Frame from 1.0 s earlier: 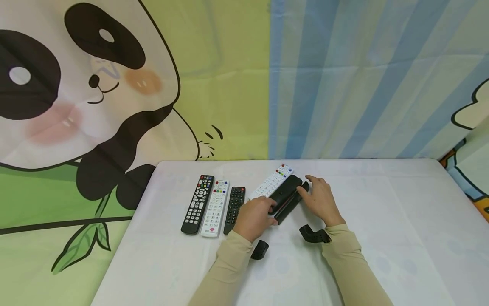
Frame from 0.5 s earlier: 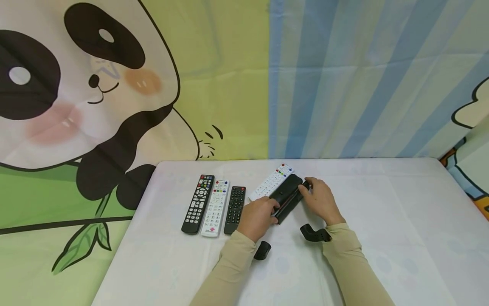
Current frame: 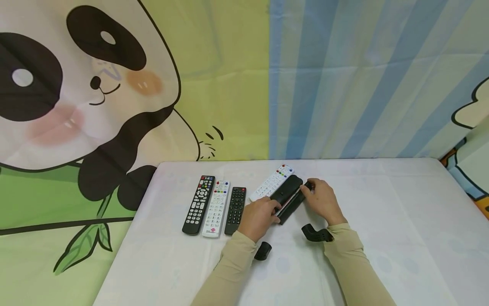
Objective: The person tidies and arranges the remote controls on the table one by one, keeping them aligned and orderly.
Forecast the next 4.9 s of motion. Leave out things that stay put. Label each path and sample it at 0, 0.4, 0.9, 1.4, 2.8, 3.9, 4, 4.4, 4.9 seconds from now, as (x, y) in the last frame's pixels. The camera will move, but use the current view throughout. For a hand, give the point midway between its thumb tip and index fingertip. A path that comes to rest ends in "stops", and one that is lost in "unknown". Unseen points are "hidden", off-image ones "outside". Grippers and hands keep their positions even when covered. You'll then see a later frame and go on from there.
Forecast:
slim black remote: (294, 203) (296, 203) (302, 201) (308, 202) (320, 210) (321, 214) stops
left hand: (279, 216) (283, 214) (291, 215) (299, 218) (320, 227) (325, 236) (325, 235) stops
right hand: (305, 182) (307, 181) (311, 178) (315, 178) (320, 184) (320, 189) stops

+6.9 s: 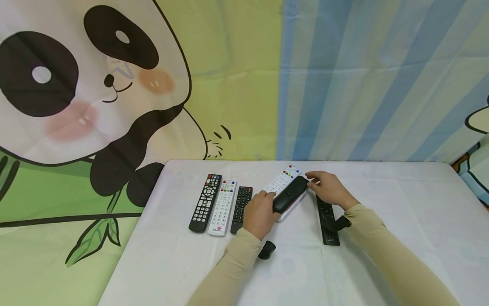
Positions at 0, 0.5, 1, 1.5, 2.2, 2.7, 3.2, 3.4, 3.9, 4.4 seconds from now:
rounded black remote: (290, 195) (290, 195) (290, 195) (292, 194) (300, 194) (310, 194) (322, 197) (326, 199) (334, 201) (341, 206)
left hand: (276, 206) (277, 208) (277, 208) (280, 207) (290, 209) (303, 211) (319, 214) (325, 215) (334, 216) (340, 219)
right hand: (306, 179) (304, 179) (303, 180) (305, 178) (310, 176) (319, 171) (327, 169) (329, 170) (333, 172) (337, 176)

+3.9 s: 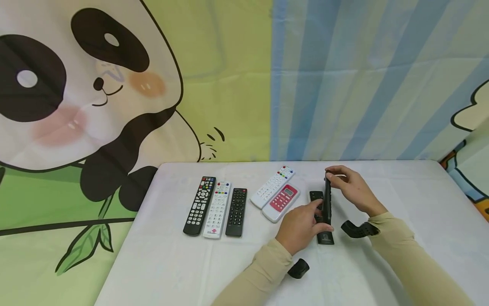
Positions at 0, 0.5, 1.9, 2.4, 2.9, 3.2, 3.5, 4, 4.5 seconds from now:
rounded black remote: (328, 201) (335, 206) (342, 214) (339, 213) (337, 215) stops
left hand: (327, 215) (333, 218) (343, 232) (342, 232) (341, 234) (340, 234) (337, 232) (321, 220) (300, 215)
right hand: (326, 172) (330, 175) (331, 187) (330, 190) (328, 192) (329, 193) (329, 192) (324, 187) (314, 185)

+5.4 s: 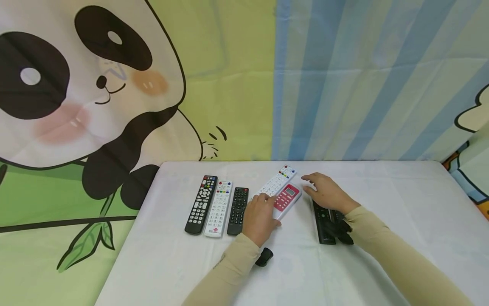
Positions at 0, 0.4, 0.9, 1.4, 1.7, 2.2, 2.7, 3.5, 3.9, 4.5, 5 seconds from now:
pink and white remote: (284, 201) (284, 201) (284, 201) (284, 202) (287, 202) (290, 199) (293, 202) (298, 207) (302, 211) (304, 215) (305, 216)
left hand: (276, 212) (273, 212) (273, 213) (274, 214) (277, 213) (279, 211) (284, 215) (294, 228) (301, 231) (304, 236) (303, 236)
right hand: (302, 183) (296, 185) (292, 187) (293, 186) (294, 185) (298, 181) (298, 182) (297, 186) (297, 189) (297, 193) (297, 195)

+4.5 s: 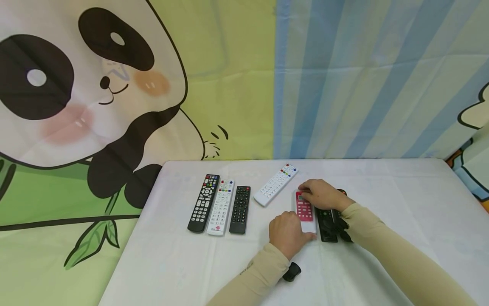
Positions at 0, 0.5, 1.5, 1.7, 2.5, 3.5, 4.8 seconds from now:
left hand: (305, 234) (304, 234) (298, 231) (292, 227) (271, 204) (261, 199) (261, 202)
right hand: (299, 192) (299, 193) (298, 190) (298, 189) (297, 179) (293, 168) (290, 167)

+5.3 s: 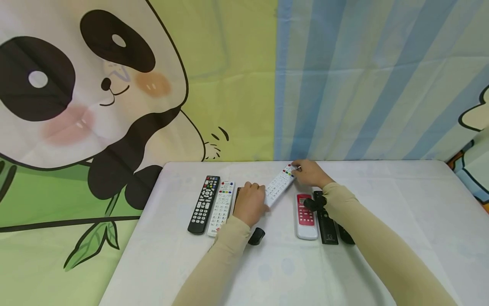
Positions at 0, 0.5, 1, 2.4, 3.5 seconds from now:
white remote with colored buttons: (277, 186) (278, 187) (278, 190) (276, 206) (276, 209)
left hand: (265, 202) (267, 205) (268, 210) (275, 227) (274, 230)
right hand: (291, 167) (289, 166) (286, 167) (275, 178) (273, 181)

